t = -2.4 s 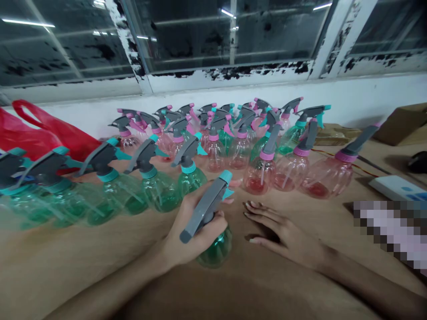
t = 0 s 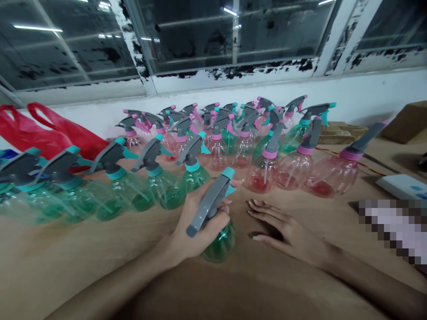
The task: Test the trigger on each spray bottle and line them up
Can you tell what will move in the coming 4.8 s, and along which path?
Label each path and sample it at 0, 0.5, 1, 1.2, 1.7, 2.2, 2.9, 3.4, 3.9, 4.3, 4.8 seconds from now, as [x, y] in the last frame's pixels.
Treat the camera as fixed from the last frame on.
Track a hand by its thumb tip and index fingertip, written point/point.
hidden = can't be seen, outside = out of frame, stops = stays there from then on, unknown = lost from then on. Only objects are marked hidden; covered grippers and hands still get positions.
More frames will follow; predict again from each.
left hand: [225, 210]/[238, 189] [225, 209]/[237, 188] [225, 209]/[237, 186] [226, 209]/[238, 186] [225, 208]/[238, 192] [227, 210]/[235, 202] [227, 207]/[232, 201] [229, 207]/[233, 202] stops

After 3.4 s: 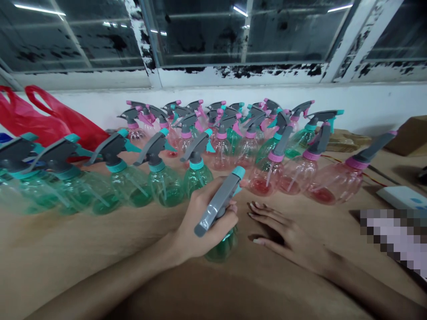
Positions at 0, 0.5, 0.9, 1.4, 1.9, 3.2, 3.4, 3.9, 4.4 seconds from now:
left hand: [233, 209]/[238, 203] [233, 209]/[239, 205] [232, 211]/[238, 204] [232, 213]/[241, 205] [234, 213]/[250, 200] [235, 207]/[247, 192] [234, 207]/[243, 198] [234, 207]/[247, 194] [236, 207]/[244, 200]

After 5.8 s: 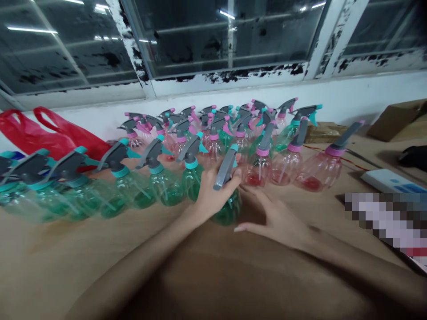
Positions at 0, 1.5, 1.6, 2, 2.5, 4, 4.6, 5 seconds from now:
green spray bottle: [227, 192] [226, 160] stops
pink spray bottle: [259, 164] [259, 165] [258, 163] [258, 163] [262, 171] [226, 217] [225, 211] [224, 211]
left hand: [238, 172]/[239, 172] [221, 225]/[228, 216] [230, 217]/[235, 210] [247, 205]/[247, 193] [243, 207]/[245, 200] [234, 198]/[243, 189] [232, 196]/[242, 190] [233, 196]/[243, 184]
right hand: [240, 228]/[241, 187] [243, 179]/[248, 166] [260, 172]/[262, 168] [254, 164]/[264, 151] [257, 175]/[265, 163] [257, 250]/[249, 210] [258, 243]/[249, 208] [258, 242]/[249, 209]

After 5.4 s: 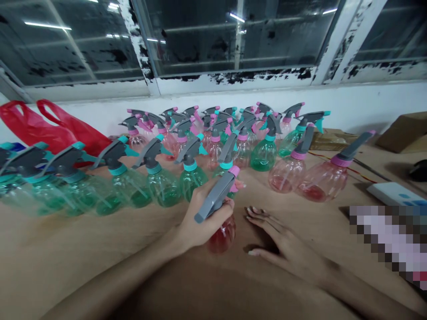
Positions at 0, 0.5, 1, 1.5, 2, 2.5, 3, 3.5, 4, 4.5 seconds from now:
left hand: [231, 202]/[241, 194] [230, 202]/[236, 200] [227, 206]/[244, 186] [226, 203]/[238, 199] [226, 201]/[239, 192] [227, 201]/[235, 199] [226, 201]/[234, 201] [227, 201]/[234, 199] [225, 201]/[233, 194] [229, 200]/[238, 190]

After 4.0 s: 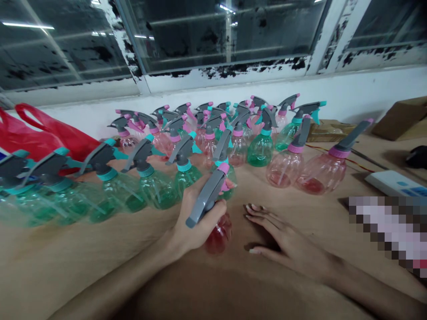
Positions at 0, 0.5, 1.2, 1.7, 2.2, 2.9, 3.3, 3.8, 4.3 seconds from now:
pink spray bottle: [215, 220] [219, 220] [241, 220] stops
left hand: [222, 201]/[230, 194] [226, 200]/[234, 189] [248, 199]/[253, 193] [248, 202]/[259, 185] [248, 203]/[263, 190] [248, 201]/[256, 194] [245, 201]/[256, 186] [246, 203]/[260, 181] [244, 204]/[262, 192]
right hand: [255, 250]/[246, 216] [256, 254]/[247, 214] [258, 265]/[250, 211] [257, 265]/[248, 215] [257, 263]/[251, 212] [259, 263]/[251, 212] stops

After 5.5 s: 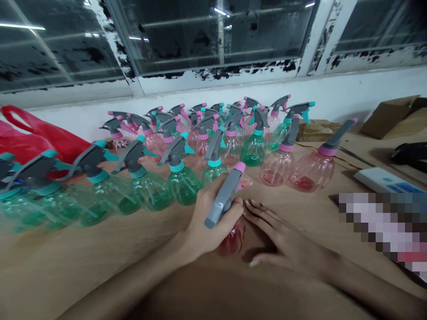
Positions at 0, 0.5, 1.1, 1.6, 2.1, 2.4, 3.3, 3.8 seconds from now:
pink spray bottle: hidden [237, 216] [256, 203] [252, 172] [248, 171] stops
pink spray bottle: [280, 160] [280, 160] [280, 160] [280, 160] [280, 160] [280, 160] [289, 191] [297, 218]
right hand: [254, 264]/[244, 211] [246, 264]/[243, 206] [252, 225]/[257, 197] [246, 186]/[255, 164] [243, 181]/[250, 156] [268, 171]/[271, 162] unknown

